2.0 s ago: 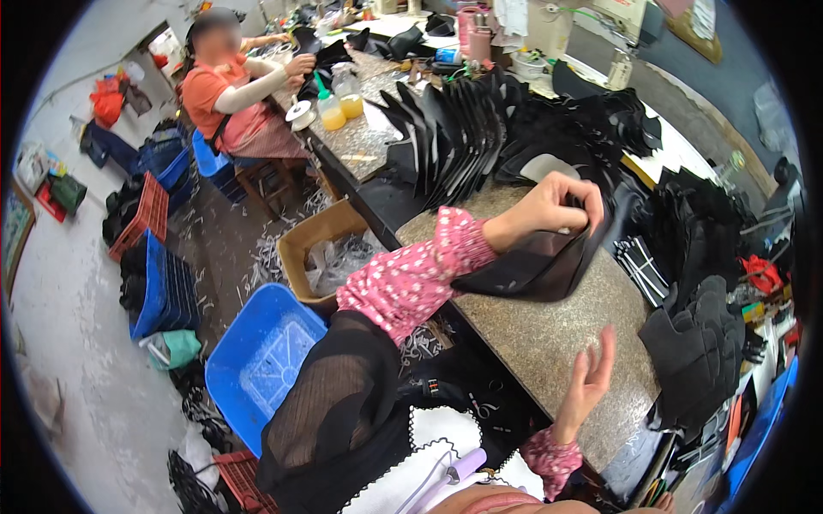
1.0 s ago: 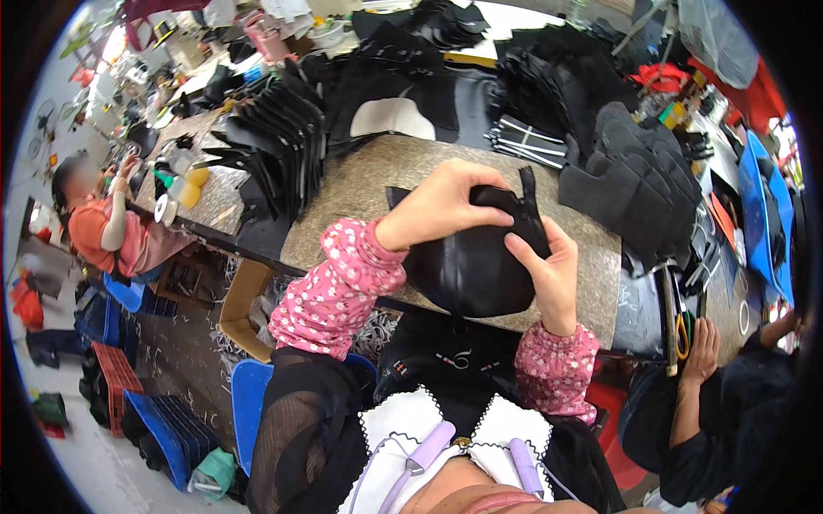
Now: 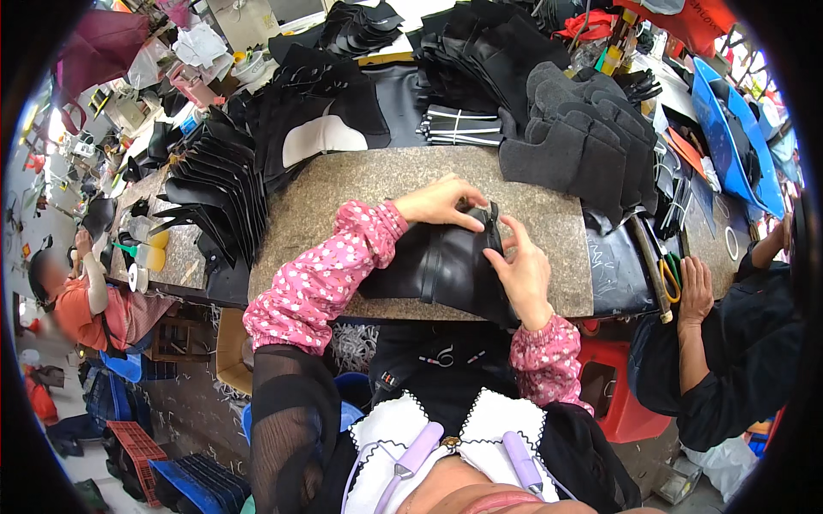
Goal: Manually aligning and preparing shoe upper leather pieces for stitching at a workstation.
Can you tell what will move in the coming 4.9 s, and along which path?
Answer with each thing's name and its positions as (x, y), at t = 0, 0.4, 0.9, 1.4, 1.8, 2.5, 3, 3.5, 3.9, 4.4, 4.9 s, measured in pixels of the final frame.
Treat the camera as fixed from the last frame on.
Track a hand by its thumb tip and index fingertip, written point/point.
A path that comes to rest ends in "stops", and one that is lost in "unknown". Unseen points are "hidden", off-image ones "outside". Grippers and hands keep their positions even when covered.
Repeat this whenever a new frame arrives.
black leather boot upper with zipper: (437, 267) (440, 266) (440, 266) (440, 266) (440, 266) (440, 266) (440, 266) (440, 266) (440, 266) (445, 282) (448, 281)
narrow black adhesive strip: hidden hidden hidden (355, 104) (353, 198) (490, 220) (485, 221) (597, 212) (683, 253) (602, 254) (573, 252)
left hand: (475, 226)/(479, 206) (434, 130)/(433, 116) (432, 136)/(430, 131) (317, 107)/(317, 103) (381, 160)/(385, 135) (483, 225)/(483, 212) (481, 211)/(476, 197) (443, 150)/(445, 144) (559, 307)/(575, 305) (451, 270)/(458, 226) (456, 263)/(463, 228)
right hand: (491, 255)/(506, 217) (465, 138)/(462, 118) (454, 132)/(450, 125) (450, 133)/(449, 129) (375, 153)/(379, 160) (487, 224)/(480, 212) (496, 231)/(490, 219) (624, 231)/(612, 230) (687, 256)/(676, 236) (617, 250)/(604, 239) (585, 237)/(570, 230)

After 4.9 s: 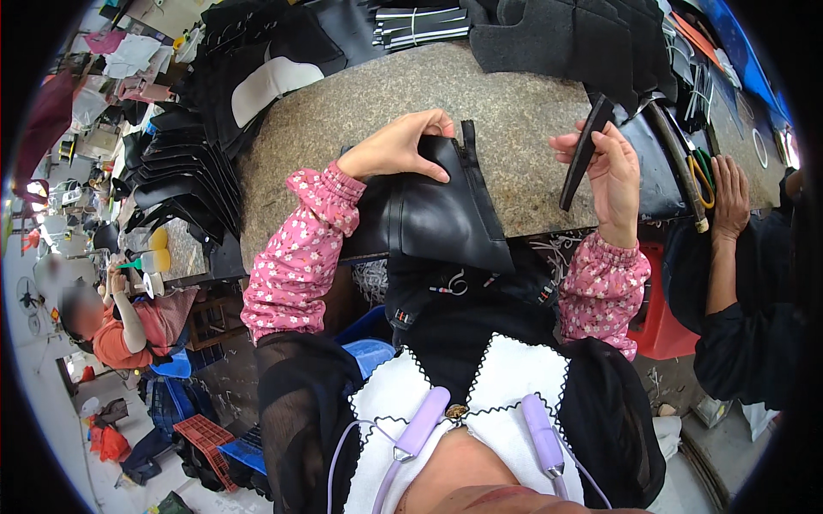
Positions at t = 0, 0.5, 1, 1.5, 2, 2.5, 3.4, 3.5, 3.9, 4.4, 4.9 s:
black leather boot upper with zipper: (431, 208) (424, 239) (414, 238) (409, 242) (412, 241) (413, 242) (418, 245) (419, 244) (421, 242) stops
narrow black adhesive strip: (585, 152) (486, 143) (468, 164) hidden hidden hidden hidden hidden hidden hidden hidden
left hand: (447, 181)/(448, 140) (462, 200)/(474, 189) (459, 194)/(476, 142) (454, 189)/(472, 152) (458, 191)/(469, 165) (460, 193)/(464, 174) (465, 196)/(462, 179) (466, 196)/(463, 179) (473, 193)/(470, 178) (467, 192)/(469, 181) (469, 182)/(467, 174)
right hand: (597, 133)/(577, 125) (484, 140)/(462, 123) (476, 179)/(469, 165) (474, 188)/(465, 180) (473, 195)/(464, 165) (478, 195)/(462, 171) (477, 197)/(466, 165) (477, 197)/(466, 166) (480, 196)/(466, 170) (482, 196)/(468, 169) (481, 191)/(466, 163)

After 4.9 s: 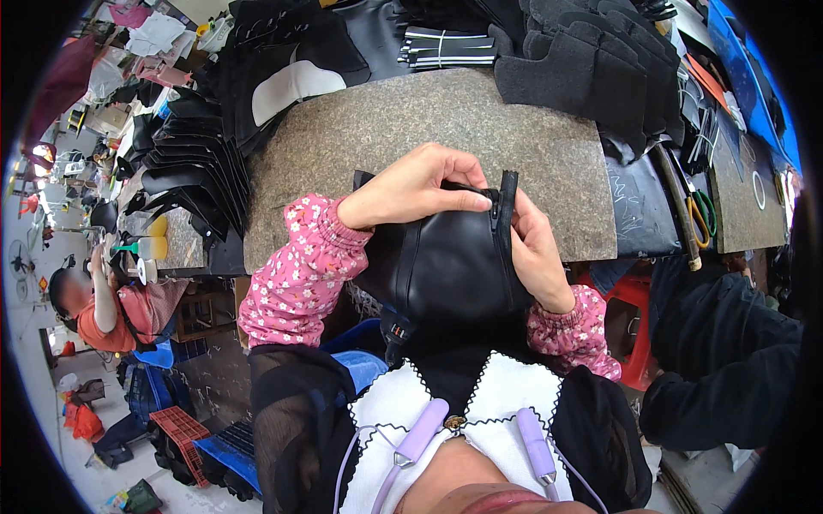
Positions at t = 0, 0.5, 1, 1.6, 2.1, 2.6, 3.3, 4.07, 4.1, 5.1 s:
black leather boot upper with zipper: (442, 260) (436, 147) (430, 188) (435, 193) (434, 197) (434, 201) (433, 202) (430, 203) (431, 203) (431, 195)
left hand: (482, 208)/(480, 199) (453, 219)/(466, 205) (449, 273)/(464, 258) (453, 278)/(456, 265) (466, 282)/(465, 273) (484, 331)/(492, 262) (515, 304)/(499, 228) (529, 273)/(499, 248) (529, 272)/(499, 249) (501, 295)/(496, 250)
right hand: (492, 217)/(480, 188) (501, 199)/(488, 169) (496, 232)/(496, 219) (498, 232)/(501, 223) (515, 225)/(523, 204) (519, 217)/(525, 206) (525, 222)/(534, 209) (533, 210)/(540, 204) (532, 210)/(539, 205) (547, 236)/(528, 202)

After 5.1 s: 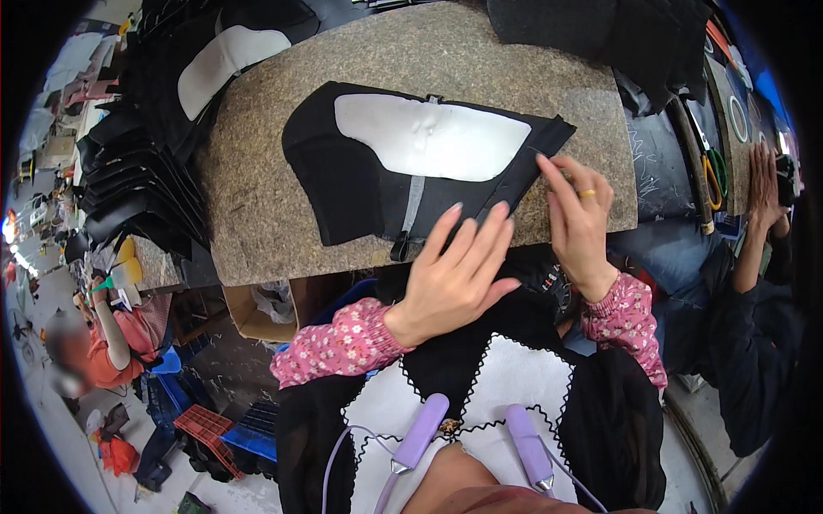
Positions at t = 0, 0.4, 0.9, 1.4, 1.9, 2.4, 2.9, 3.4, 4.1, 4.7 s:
black leather boot upper with zipper: (417, 163) (417, 161) (419, 160) (418, 161) (422, 160) (423, 154) (475, 114) (430, 157) (435, 180) (441, 227)
left hand: (513, 280)/(504, 227) (475, 293)/(465, 246) (459, 279)/(467, 245) (446, 280)/(463, 245) (445, 263)/(463, 240) (456, 251)/(469, 240) (467, 117)/(457, 37) (452, 112)/(429, 58) (418, 111)/(394, 79) (465, 182)/(463, 147)
right hand: (558, 200)/(536, 163) (521, 245)/(493, 213) (515, 250)/(488, 213) (532, 199)/(518, 162) (531, 189)/(525, 152) (527, 201)/(528, 155) (539, 141)/(539, 125) (525, 175)/(517, 155) (544, 217)/(528, 154) (498, 197)/(483, 155)

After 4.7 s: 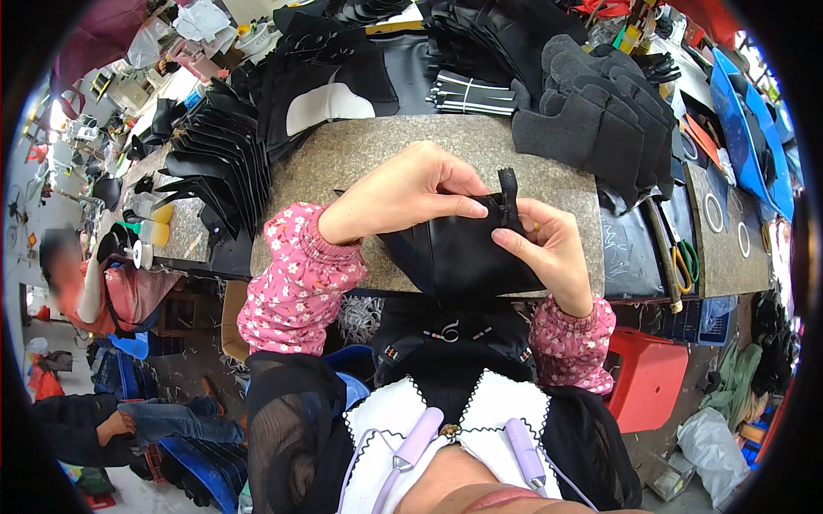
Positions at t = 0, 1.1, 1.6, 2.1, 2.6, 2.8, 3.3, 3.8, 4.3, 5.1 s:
black leather boot upper with zipper: (457, 247) (466, 243) (458, 271) (428, 281) (414, 294) (410, 290) (357, 289) (361, 279) (366, 283) (288, 298)
dark grey fabric lining piece: (581, 137) (581, 137) (581, 137) (581, 137) (598, 137) (596, 123) (501, 205) (488, 210) (487, 252) (443, 272)
left hand: (477, 215)/(479, 198) (455, 223)/(432, 199) (458, 243)/(460, 213) (431, 246)/(443, 230) (420, 255)/(439, 236) (415, 257)/(426, 243) (293, 267)/(293, 225) (304, 261)/(311, 228) (294, 261)/(292, 226) (199, 269)/(211, 223)
right hand: (495, 235)/(490, 209) (506, 244)/(507, 235) (497, 257)/(491, 239) (568, 179)/(556, 146) (642, 132)/(650, 129) (649, 121)/(654, 112) (520, 191)/(520, 176) (456, 247)/(435, 209) (443, 251)/(423, 213) (436, 259)/(416, 216)

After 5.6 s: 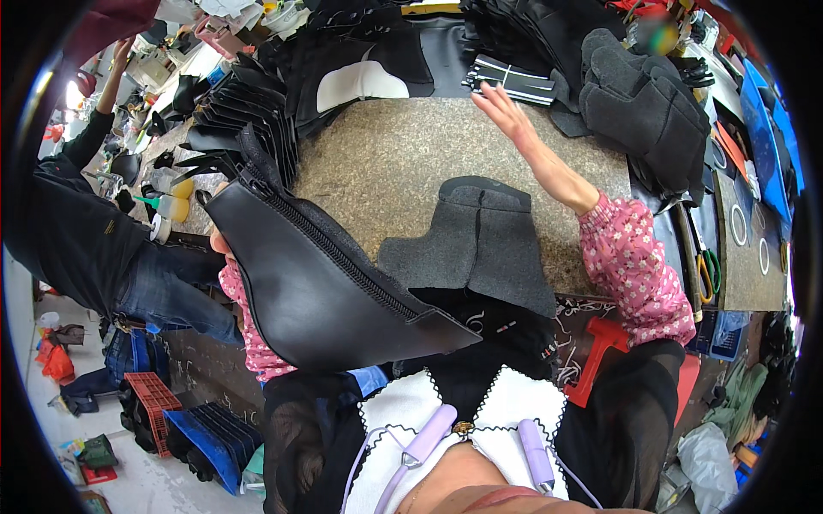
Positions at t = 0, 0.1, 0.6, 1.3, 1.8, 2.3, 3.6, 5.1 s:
black leather boot upper with zipper: (319, 280) (319, 278) (371, 261) (453, 207) (457, 232) (460, 236) (462, 303) (468, 313)
left hand: (210, 253)/(221, 212) (208, 251)/(218, 212) (259, 239)/(284, 189) (421, 129)/(434, 120) (463, 180)/(466, 173) (453, 174)/(471, 177) (444, 255)/(448, 245) (435, 258)/(453, 238)
right hand: (517, 133)/(478, 97) (476, 133)/(446, 91) (433, 214)/(409, 181) (545, 133)/(500, 138) (514, 204)/(498, 182) (553, 194)/(497, 192) (504, 281)/(496, 235) (488, 274)/(486, 254)

